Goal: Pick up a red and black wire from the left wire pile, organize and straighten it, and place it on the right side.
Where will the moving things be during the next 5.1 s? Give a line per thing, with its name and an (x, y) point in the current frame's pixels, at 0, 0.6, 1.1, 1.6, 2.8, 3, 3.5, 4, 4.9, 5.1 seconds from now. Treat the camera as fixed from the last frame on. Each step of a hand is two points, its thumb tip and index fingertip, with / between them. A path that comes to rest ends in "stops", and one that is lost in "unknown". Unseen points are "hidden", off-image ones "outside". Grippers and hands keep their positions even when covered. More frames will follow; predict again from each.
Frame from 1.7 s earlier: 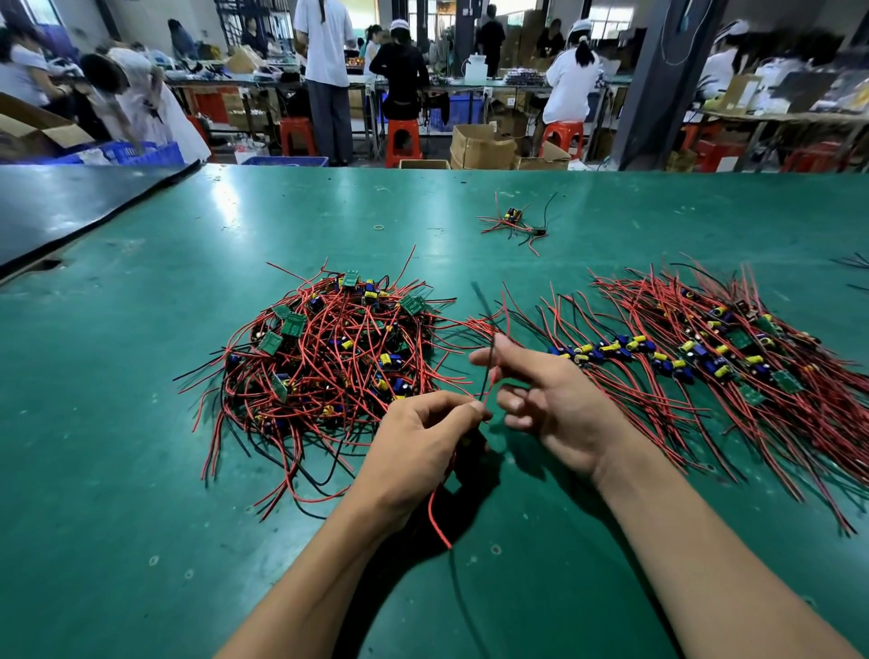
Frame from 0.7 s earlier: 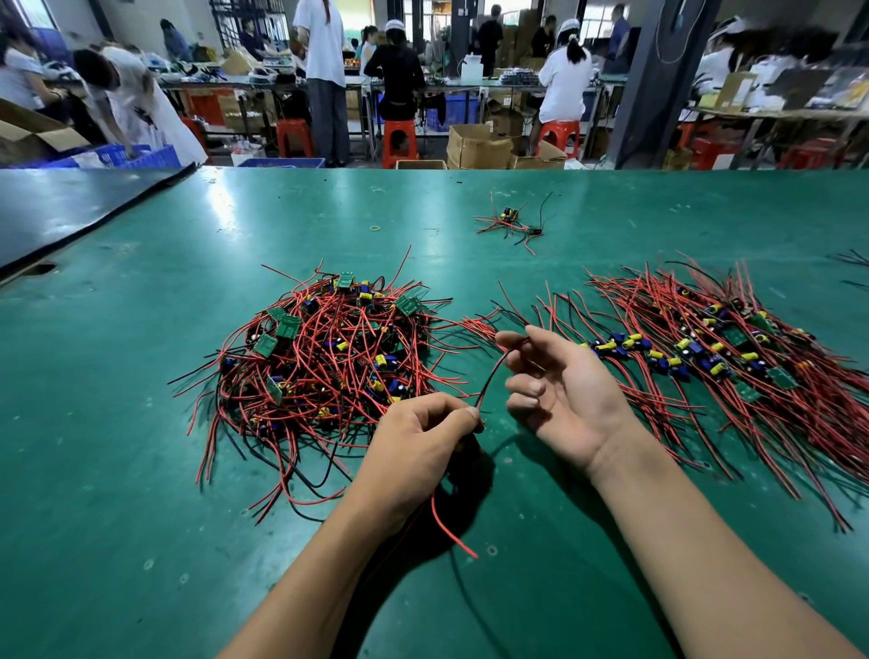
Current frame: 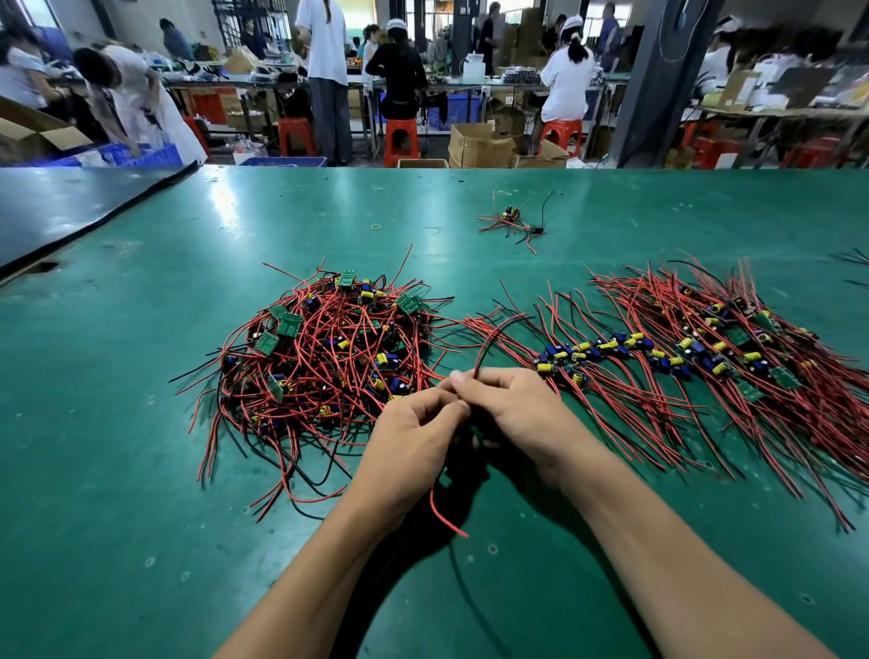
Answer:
small circuit module with red and black wires: (460, 432) (465, 451) (462, 446) (458, 395) (478, 417) (482, 430) (467, 427) (473, 444) (469, 433) (474, 451)
left hand: (468, 405)/(479, 428) (485, 419)/(492, 441) (478, 411)/(484, 432) (448, 377)/(458, 369) (477, 385)/(487, 394) (484, 412)/(490, 411) (472, 400)/(483, 409) (487, 416)/(500, 433) (475, 407)/(487, 423) (487, 416)/(497, 435)
right hand: (447, 377)/(437, 396) (530, 322)/(520, 359) (536, 306)/(512, 360) (472, 360)/(460, 384) (457, 373)/(487, 391) (457, 364)/(479, 390) (464, 382)/(455, 391) (488, 344)/(477, 370) (456, 374)/(447, 399) (493, 344)/(478, 372)

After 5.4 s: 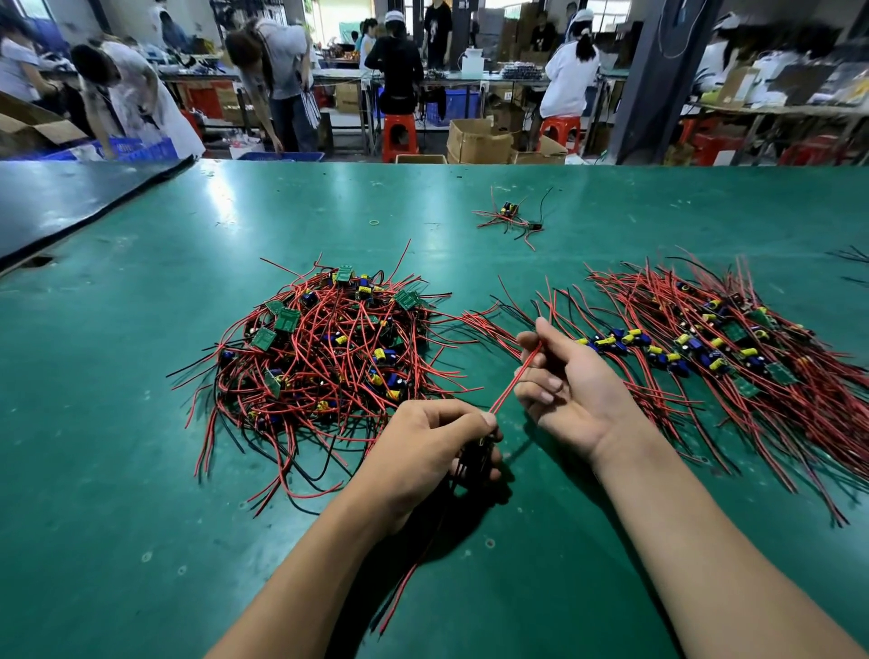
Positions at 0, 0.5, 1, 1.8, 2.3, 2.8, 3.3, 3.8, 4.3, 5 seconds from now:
small circuit module with red and black wires: (475, 452) (467, 409) (498, 354) hidden hidden hidden hidden hidden hidden hidden
small circuit module with red and black wires: (406, 299) (406, 299) (406, 299) (410, 320) (443, 368) (500, 317) (464, 377) (469, 391) (477, 402) (464, 424)
left hand: (493, 421)/(500, 439) (406, 343)/(468, 371) (427, 352)/(433, 345) (453, 380)/(455, 394) (516, 433)/(499, 453) (467, 366)/(480, 399) (459, 354)/(479, 388) (464, 378)/(484, 384) (478, 379)/(493, 390) (468, 397)/(474, 421)
right hand: (535, 318)/(519, 340) (527, 305)/(495, 331) (485, 363)/(479, 338) (489, 371)/(487, 366) (457, 387)/(447, 339) (502, 324)/(490, 333) (469, 358)/(475, 384) (459, 367)/(452, 367) (469, 373)/(469, 373) (462, 363)/(455, 375)

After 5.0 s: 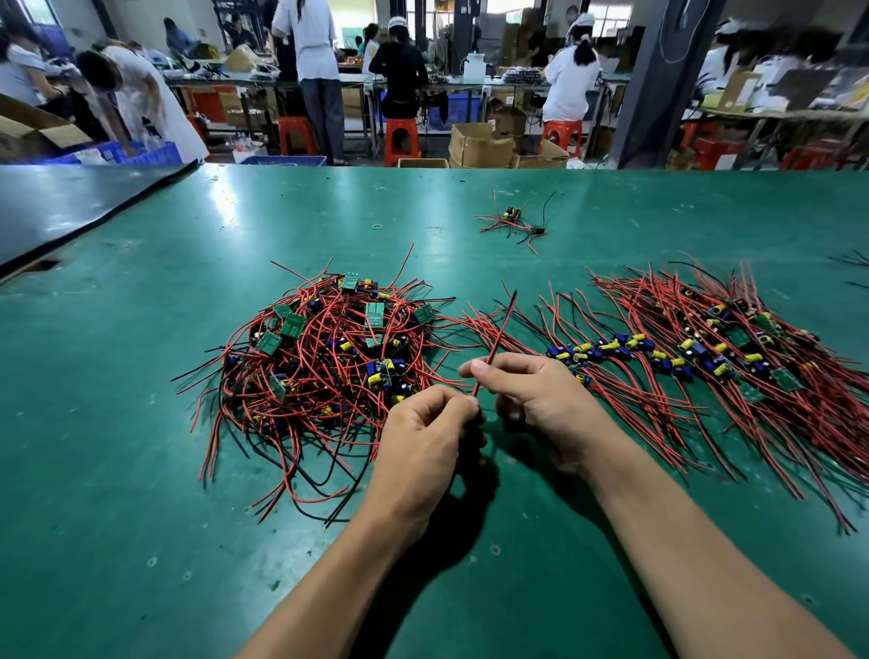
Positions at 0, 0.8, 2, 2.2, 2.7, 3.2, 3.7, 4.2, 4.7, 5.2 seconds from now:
small circuit module with red and black wires: (470, 428) (471, 437) (461, 381) (439, 363) (473, 358) (475, 410) (484, 427) (474, 445) (473, 437) (479, 452)
left hand: (474, 402)/(480, 426) (480, 406)/(488, 432) (458, 369)/(462, 364) (438, 350)/(433, 348) (479, 395)/(460, 358) (482, 385)/(488, 401) (479, 405)/(489, 410) (482, 427)/(486, 433) (474, 414)/(488, 422) (487, 431)/(494, 439)
right hand: (467, 368)/(460, 380) (480, 363)/(486, 372) (468, 380)/(464, 386) (438, 402)/(442, 405) (494, 329)/(487, 349) (468, 355)/(476, 388) (459, 376)/(443, 391) (481, 371)/(466, 384) (460, 385)/(453, 397) (520, 343)/(505, 355)

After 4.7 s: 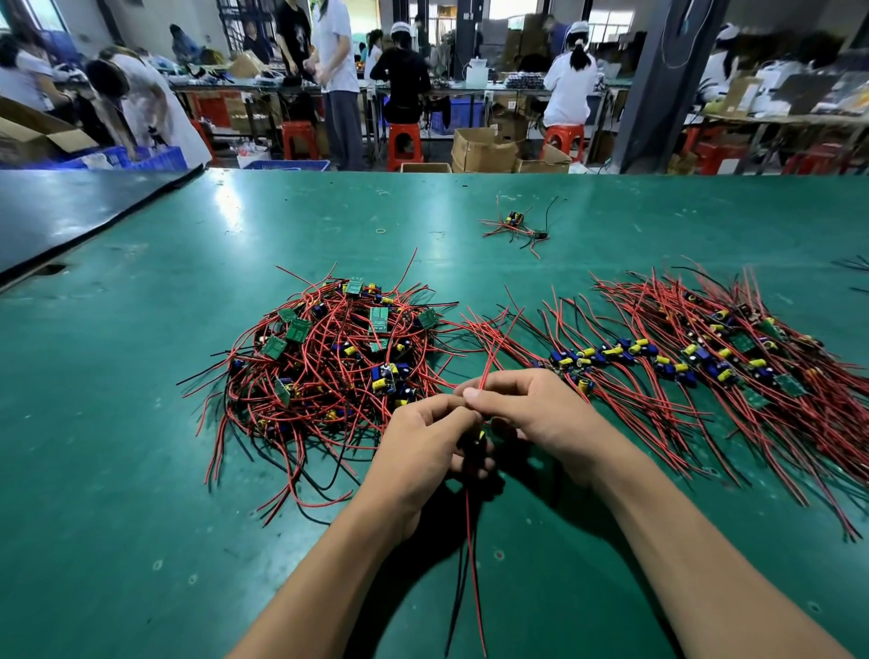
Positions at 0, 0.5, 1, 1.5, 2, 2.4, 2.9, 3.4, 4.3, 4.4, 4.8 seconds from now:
small circuit module with red and black wires: (477, 442) (483, 456) (486, 457) (480, 422) (478, 408) (549, 353) hidden hidden hidden hidden hidden
small circuit module with red and black wires: (382, 376) (382, 376) (382, 376) (382, 376) (382, 376) (382, 376) (382, 376) (396, 384) (405, 393) (412, 382) (476, 403)
left hand: (478, 418)/(491, 427) (491, 435)/(498, 443) (497, 436)/(504, 446) (461, 375)/(489, 401) (425, 356)/(478, 372) (463, 394)/(474, 389) (414, 400)/(374, 348) (414, 401)/(396, 369) (419, 393)/(410, 386) (432, 383)/(420, 378) (475, 385)/(479, 405)
right hand: (464, 390)/(457, 402) (523, 348)/(509, 359) (542, 333)/(547, 359) (550, 309)/(524, 339) (465, 383)/(471, 371) (533, 351)/(536, 336) (509, 377)/(510, 367) (509, 371)/(509, 366) (490, 377)/(488, 377) (492, 370)/(488, 371) (472, 365)/(460, 372)

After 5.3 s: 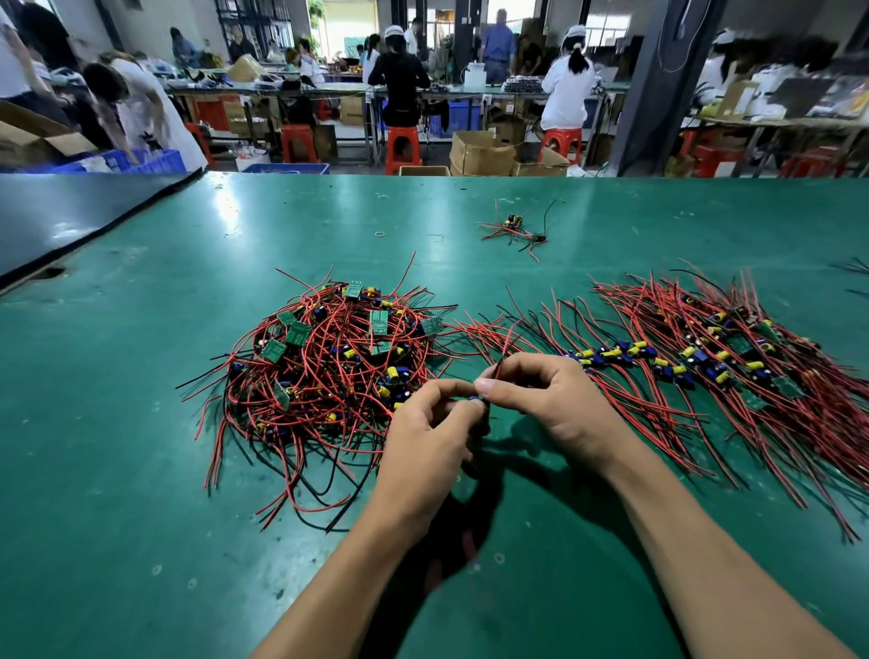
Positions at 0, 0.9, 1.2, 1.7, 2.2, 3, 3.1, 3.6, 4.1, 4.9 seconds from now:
small circuit module with red and black wires: (475, 428) (474, 451) (474, 456) (476, 455) (480, 464) (473, 452) (474, 454) (484, 465) (482, 466) (479, 410)
left hand: (476, 405)/(482, 396) (482, 418)/(497, 431) (492, 415)/(496, 439) (489, 418)/(501, 439) (502, 431)/(511, 451) (484, 411)/(495, 439) (486, 417)/(499, 442) (505, 432)/(513, 459) (502, 435)/(508, 464) (469, 381)/(486, 379)
right hand: (477, 384)/(479, 390) (472, 378)/(481, 395) (480, 366)/(498, 395) (475, 381)/(488, 406) (516, 339)/(516, 373) (468, 385)/(468, 408) (474, 383)/(474, 406) (520, 350)/(516, 357) (534, 344)/(525, 350) (478, 382)/(471, 393)

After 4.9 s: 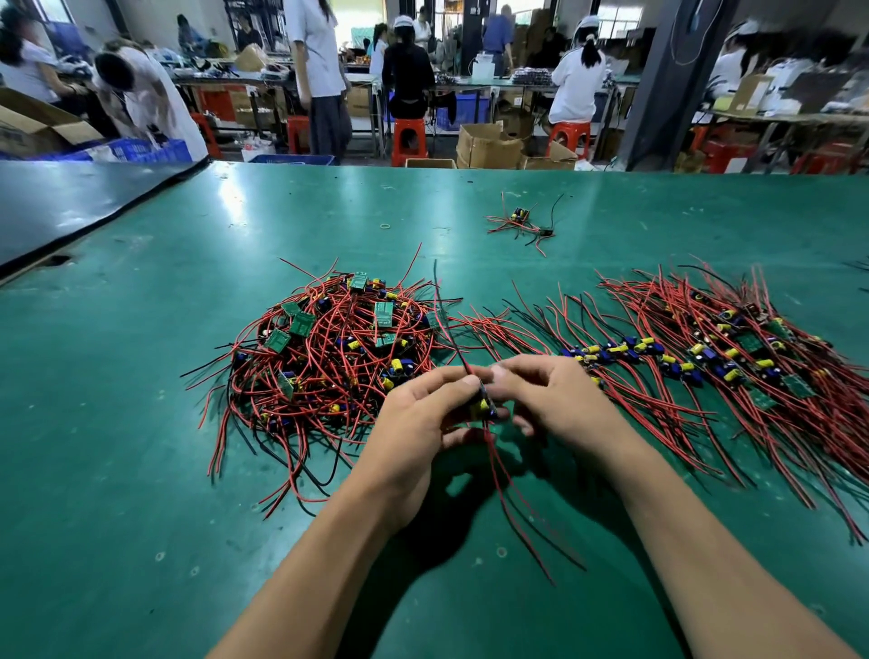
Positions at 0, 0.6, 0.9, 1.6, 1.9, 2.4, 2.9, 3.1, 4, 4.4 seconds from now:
small circuit module with red and black wires: (482, 405) (472, 349) (485, 376) (483, 421) (479, 439) (475, 436) (474, 452) (478, 455) stops
left hand: (472, 375)/(490, 374) (473, 380)/(468, 338) (474, 358)/(497, 382) (482, 400)/(481, 399) (489, 411)/(501, 419) (481, 405)/(487, 410) (489, 418)/(491, 435) (497, 418)/(497, 437) (504, 425)/(494, 449) (504, 423)/(497, 445)
right hand: (481, 377)/(474, 387) (498, 339)/(490, 368) (490, 363)/(491, 379) (473, 390)/(466, 389) (480, 383)/(476, 378) (471, 378)/(477, 399) (483, 367)/(483, 381) (511, 341)/(502, 361) (536, 333)/(529, 342) (546, 327)/(546, 335)

